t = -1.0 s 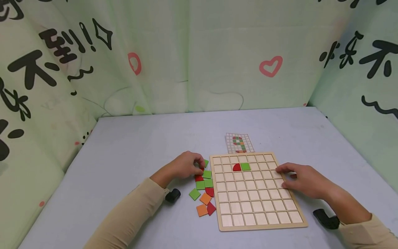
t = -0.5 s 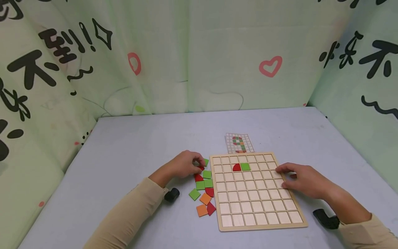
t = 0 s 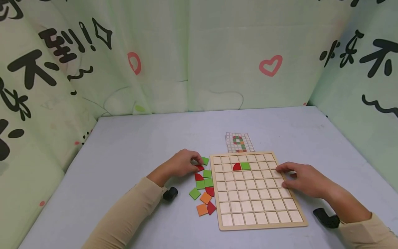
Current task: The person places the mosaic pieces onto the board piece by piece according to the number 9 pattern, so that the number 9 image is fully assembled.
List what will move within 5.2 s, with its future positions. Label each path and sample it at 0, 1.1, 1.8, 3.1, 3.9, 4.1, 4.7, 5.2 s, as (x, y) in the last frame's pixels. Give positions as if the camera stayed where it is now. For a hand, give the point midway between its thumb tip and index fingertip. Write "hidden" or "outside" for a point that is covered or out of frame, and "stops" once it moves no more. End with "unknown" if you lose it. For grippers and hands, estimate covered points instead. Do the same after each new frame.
red quarter-circle tile: (200, 167) (197, 165) (197, 165) (217, 161) (233, 162) (235, 162) (243, 162) (249, 162)
left hand: (206, 167) (202, 164) (202, 164) (221, 161) (238, 161) (240, 161) (247, 160) (253, 159)

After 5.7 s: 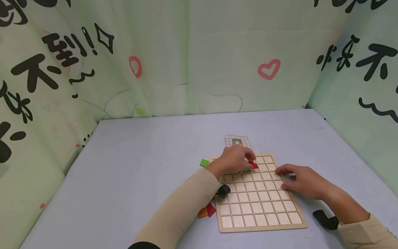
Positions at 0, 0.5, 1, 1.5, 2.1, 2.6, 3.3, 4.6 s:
left hand: (258, 163) (260, 164) (260, 165) (260, 165) (260, 164) (259, 165) (259, 165) (236, 157)

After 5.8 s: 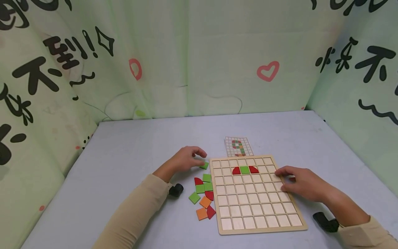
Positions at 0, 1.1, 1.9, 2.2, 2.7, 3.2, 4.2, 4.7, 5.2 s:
green square tile: (205, 166) (204, 165) (204, 165) (204, 165) (204, 164) (209, 165) (226, 172) (233, 176) (237, 178)
left hand: (211, 159) (209, 163) (209, 164) (209, 164) (210, 162) (214, 163) (231, 170) (238, 175) (241, 177)

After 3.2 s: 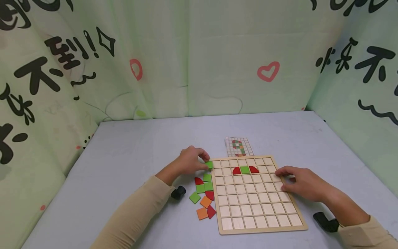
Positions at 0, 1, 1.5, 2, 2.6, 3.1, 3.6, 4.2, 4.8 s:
green square tile: (209, 165) (227, 172) (234, 176) (237, 178) stops
left hand: (214, 163) (232, 170) (238, 175) (241, 177) stops

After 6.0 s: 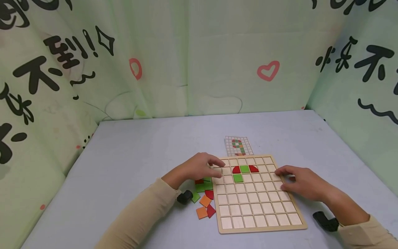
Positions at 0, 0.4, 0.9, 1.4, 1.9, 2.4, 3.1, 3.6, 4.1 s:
green square tile: (207, 179) (207, 179) (207, 179) (208, 177) (208, 176) (207, 175) (208, 173) (209, 171) (218, 170)
left hand: (229, 170) (219, 168) (214, 171) (214, 173) (213, 173) (212, 173) (212, 171) (214, 169) (222, 168)

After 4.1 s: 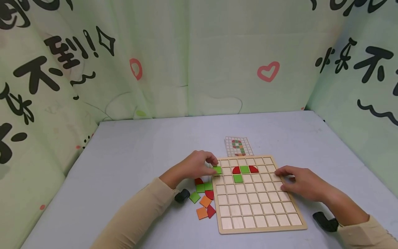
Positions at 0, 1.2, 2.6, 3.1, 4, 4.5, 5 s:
green square tile: (218, 170) (245, 173) (255, 177) stops
left hand: (222, 168) (247, 171) (258, 175) (258, 175) (261, 176) stops

